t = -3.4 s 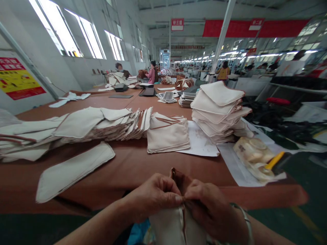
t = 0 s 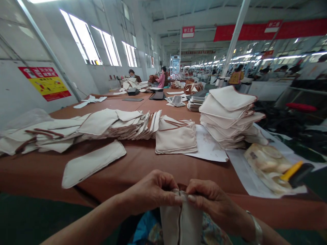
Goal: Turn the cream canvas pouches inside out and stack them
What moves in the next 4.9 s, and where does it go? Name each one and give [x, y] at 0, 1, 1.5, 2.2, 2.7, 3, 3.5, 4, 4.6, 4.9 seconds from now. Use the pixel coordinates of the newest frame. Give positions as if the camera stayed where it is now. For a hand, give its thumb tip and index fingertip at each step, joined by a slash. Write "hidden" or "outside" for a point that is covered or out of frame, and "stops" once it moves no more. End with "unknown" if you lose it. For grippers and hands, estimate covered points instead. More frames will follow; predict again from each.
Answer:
cream canvas pouch with brown trim: [181, 219] [189, 223] [191, 222] [194, 219] [195, 221] [196, 222] [194, 224] [199, 228] [192, 223] [189, 224]
left hand: [184, 203]/[178, 201] [185, 198]/[184, 201] [186, 197]/[188, 202] [194, 194]/[188, 200] [192, 199]/[191, 206] [192, 202]/[191, 207] [201, 202]/[194, 211] [194, 213]/[196, 222] [198, 206]/[197, 212] [196, 208]/[193, 210]
right hand: [188, 199]/[193, 208] [190, 198]/[195, 205] [192, 198]/[195, 202] [192, 190]/[197, 197] [194, 197]/[197, 202] [199, 200]/[200, 206] [205, 214]/[199, 213] [205, 193]/[210, 214] [215, 204]/[209, 199] [205, 213]/[198, 209]

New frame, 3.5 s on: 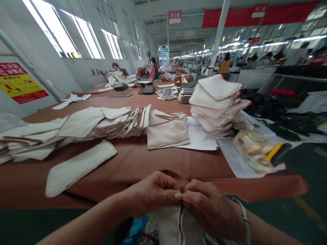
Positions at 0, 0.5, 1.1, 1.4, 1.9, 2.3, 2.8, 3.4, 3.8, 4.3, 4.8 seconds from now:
cream canvas pouch with brown trim: [179, 220] [184, 223] [179, 218] [177, 218] [176, 219] [177, 224] [184, 222] [180, 222] [174, 217] [175, 215] [181, 209]
left hand: [185, 197]/[180, 206] [180, 209]/[181, 217] [183, 201]/[183, 206] [181, 203]/[179, 205] [182, 207]/[181, 212] [180, 208]/[175, 215] [172, 212]/[170, 219] [176, 199]/[171, 205] [170, 182]/[169, 201] [176, 198]/[162, 204] [176, 214]/[172, 202]
right hand: [191, 208]/[184, 208] [189, 188]/[195, 206] [201, 196]/[195, 192] [192, 206]/[184, 203] [199, 204]/[192, 210] [188, 182]/[183, 193] [182, 205]/[194, 210] [185, 199]/[186, 205] [182, 200]/[186, 207] [181, 197]/[188, 204] [186, 191]/[193, 197]

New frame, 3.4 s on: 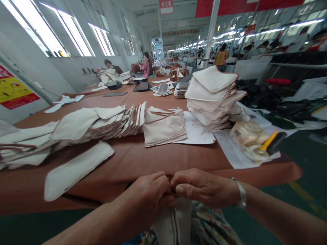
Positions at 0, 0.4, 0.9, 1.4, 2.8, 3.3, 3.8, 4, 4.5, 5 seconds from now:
cream canvas pouch with brown trim: [173, 221] [167, 217] [167, 215] [173, 208] [166, 159] [184, 106] [193, 81] [193, 81] [193, 81] hidden
stack of cream canvas pouches: [165, 127] [165, 127] [165, 127] [165, 127] [165, 127] [160, 126] [162, 127] [161, 126] [161, 118] [170, 137]
left hand: [171, 197]/[166, 203] [163, 181]/[164, 199] [170, 196]/[156, 203] [169, 214]/[167, 200] unknown
right hand: [179, 197]/[180, 202] [176, 197]/[182, 203] [175, 195]/[183, 200] [180, 188]/[189, 193] [181, 126]/[180, 128] unknown

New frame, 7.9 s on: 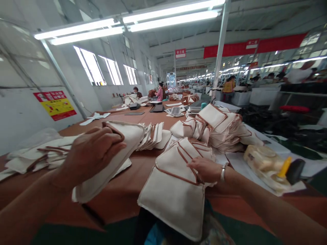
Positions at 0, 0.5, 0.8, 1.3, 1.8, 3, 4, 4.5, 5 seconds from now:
cream canvas pouch with brown trim: [110, 160] [171, 232] outside outside [184, 241] [188, 221] [190, 236] [193, 241] [196, 242]
left hand: [121, 145]/[119, 142] [139, 185]/[140, 189] [151, 189]/[150, 196] [165, 208]/[170, 194] [183, 215]/[181, 221] [186, 199]/[182, 205] [189, 213]/[185, 222] [190, 215]/[187, 224] [190, 216]/[179, 228]
right hand: [193, 174]/[184, 168] [193, 209]/[174, 192] [200, 237]/[186, 239] [185, 237]/[184, 238] [188, 212]/[191, 217] [186, 199]/[188, 202] [195, 203]/[196, 212] [196, 214]/[204, 221] [199, 215]/[208, 221]

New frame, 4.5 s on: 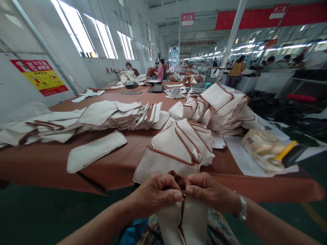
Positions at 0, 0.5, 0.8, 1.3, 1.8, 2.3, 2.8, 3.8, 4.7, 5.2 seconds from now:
cream canvas pouch with brown trim: [183, 218] [186, 220] [196, 210] [172, 221] [156, 238] [179, 222] [182, 214] [183, 219] [186, 229] [189, 231]
left hand: [182, 194]/[177, 201] [182, 195]/[169, 205] [165, 209]/[153, 211] [146, 215]/[153, 209] [169, 221]/[170, 210] [184, 200]/[179, 201] [174, 187]/[172, 197] [190, 191]/[178, 195] [188, 202]/[181, 205] [189, 206]/[178, 210]
right hand: [188, 193]/[195, 199] [192, 194]/[200, 199] [205, 163]/[206, 170] [186, 191]/[184, 191] [184, 207]/[172, 191] [183, 187]/[184, 193] [180, 187]/[184, 190] [181, 189]/[186, 191] [201, 193]/[191, 190] [205, 216]/[203, 215]

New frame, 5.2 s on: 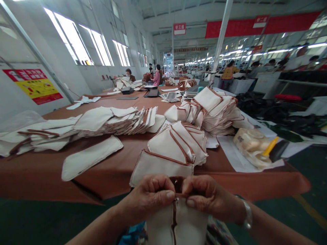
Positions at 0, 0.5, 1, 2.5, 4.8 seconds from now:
cream canvas pouch with brown trim: [177, 220] [178, 222] [174, 221] [181, 213] [211, 174]
black mallet with yellow handle: [274, 148] [274, 148] [274, 148] [274, 148] [286, 152]
left hand: [176, 197]/[168, 203] [179, 202]/[168, 204] [172, 194]/[162, 203] [184, 199]/[183, 199] [219, 171]/[210, 175]
right hand: [190, 205]/[191, 206] [180, 199]/[188, 202] [179, 190]/[187, 198] [192, 178]/[190, 186] [300, 157]/[293, 155]

